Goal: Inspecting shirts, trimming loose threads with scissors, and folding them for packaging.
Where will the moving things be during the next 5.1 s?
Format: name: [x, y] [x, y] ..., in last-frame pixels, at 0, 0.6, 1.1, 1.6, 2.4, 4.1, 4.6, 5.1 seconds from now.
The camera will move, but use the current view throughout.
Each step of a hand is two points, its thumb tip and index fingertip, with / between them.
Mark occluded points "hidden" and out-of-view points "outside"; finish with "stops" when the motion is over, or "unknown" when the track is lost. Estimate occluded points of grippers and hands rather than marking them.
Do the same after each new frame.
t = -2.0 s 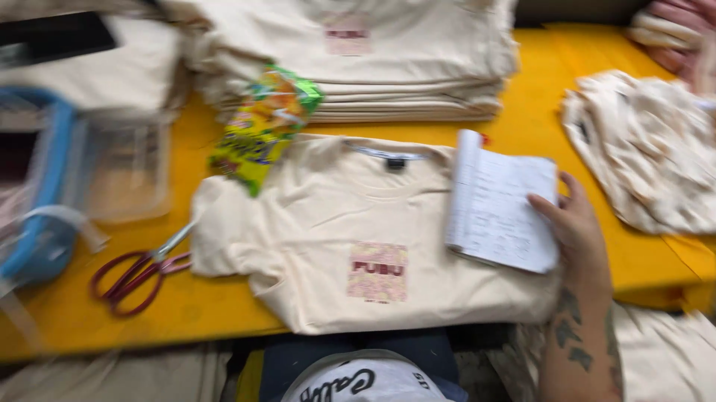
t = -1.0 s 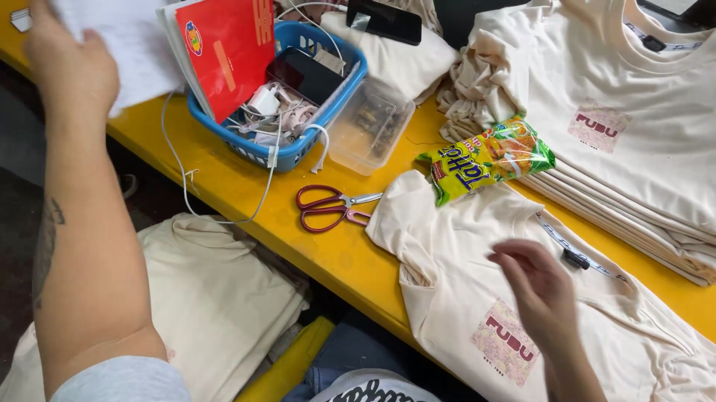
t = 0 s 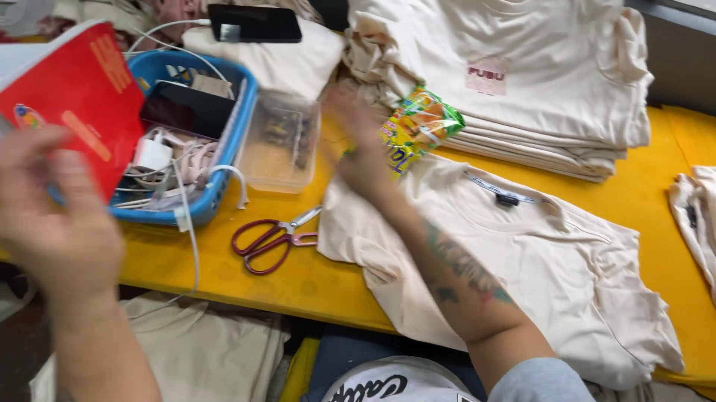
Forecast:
green and yellow snack bag: [416, 128] [493, 153] [519, 180] [517, 182] [504, 196] hidden [549, 291] [530, 360]
red-handled scissors: [274, 239] [264, 231] [266, 227] [271, 227] [429, 177] [270, 238] stops
left hand: [68, 154]/[70, 138] [323, 233]/[321, 215] [280, 247]/[269, 229] [276, 245]/[251, 234] [402, 197]/[416, 172] [532, 381]/[551, 376] [360, 371]/[334, 387] [504, 387]/[534, 362]
right hand: [320, 135]/[326, 113] [512, 131]/[522, 119] [513, 174]/[524, 153] [527, 169]/[530, 153] [510, 177]/[518, 167] [586, 374]/[519, 338] [563, 247]/[558, 256] [550, 307]/[537, 299]

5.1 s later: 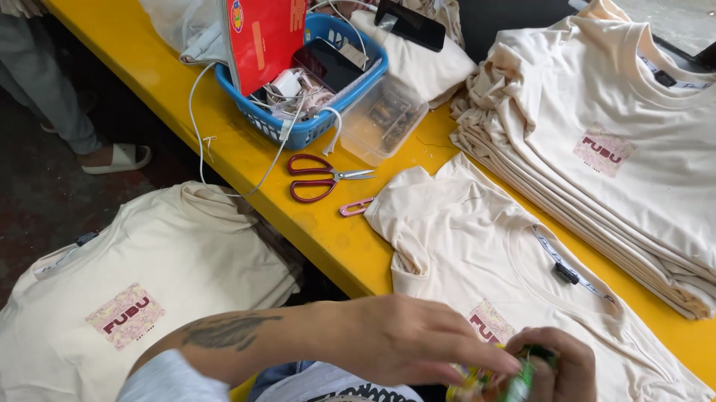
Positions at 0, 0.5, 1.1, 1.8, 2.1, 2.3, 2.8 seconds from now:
green and yellow snack bag: [500, 380] outside outside [505, 369] outside outside [491, 385]
left hand: [460, 374]/[500, 357] [538, 400]/[559, 389] [545, 394]/[558, 395] [542, 358]/[551, 356] [539, 396]/[566, 385] outside/[517, 399] outside
right hand: [548, 357]/[538, 344] [556, 378]/[563, 381] outside/[563, 384] [535, 377]/[542, 366] outside/[553, 399] outside outside

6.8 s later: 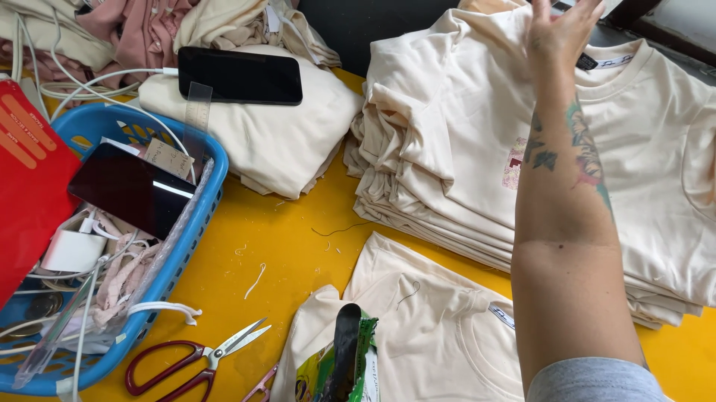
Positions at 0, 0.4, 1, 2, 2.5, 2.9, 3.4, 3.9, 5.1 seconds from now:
green and yellow snack bag: hidden outside [243, 340] [270, 305] [247, 344] [251, 340] [271, 342] [279, 324] [278, 313]
right hand: outside [433, 144]/[455, 85] [232, 332]/[283, 244] [259, 329]/[286, 289] [274, 314]/[290, 272] [265, 353]/[284, 314] [265, 355]/[289, 321] [272, 344]/[299, 296] [271, 349]/[299, 268]

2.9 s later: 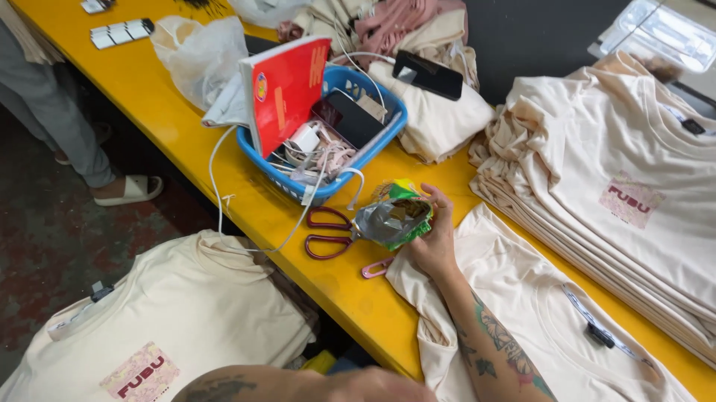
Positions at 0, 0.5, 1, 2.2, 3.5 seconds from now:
green and yellow snack bag: [395, 214] [404, 224] [406, 222] [411, 211] [37, 25]
right hand: [398, 229]/[424, 201] [395, 233]/[420, 214] [393, 238]/[423, 210] [399, 232]/[435, 186] [395, 231]/[425, 195]

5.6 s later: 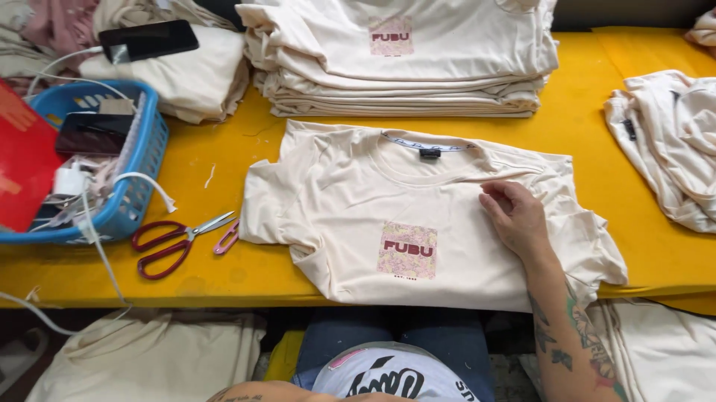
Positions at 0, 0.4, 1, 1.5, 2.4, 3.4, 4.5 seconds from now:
right hand: [479, 195]/[485, 186] [484, 201]/[486, 192] [486, 199]/[486, 191] [475, 203]/[476, 193] [473, 208]/[475, 196] [469, 214]/[470, 201] [461, 110]/[465, 105]

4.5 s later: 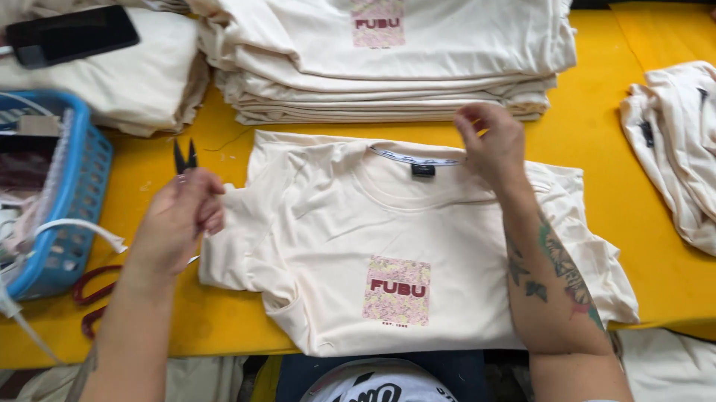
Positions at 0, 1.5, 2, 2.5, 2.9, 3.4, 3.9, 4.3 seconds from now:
small black thread snips: [185, 163] [255, 101] [256, 111] [249, 126] [261, 131] [266, 131] [260, 128] [245, 165]
left hand: [201, 172]/[221, 191] [267, 106]/[276, 114] [266, 112]/[272, 119] [262, 125]/[269, 127] [273, 130]/[275, 128] [278, 133]/[273, 116] [274, 128]/[266, 112] [262, 176]/[283, 170]
right hand: [456, 118]/[461, 112] [570, 187]/[580, 164] [578, 190]/[575, 188] [562, 186]/[569, 191] [571, 183]/[567, 176] [570, 183]/[568, 174] [578, 180]/[570, 171] [629, 248]/[638, 227]

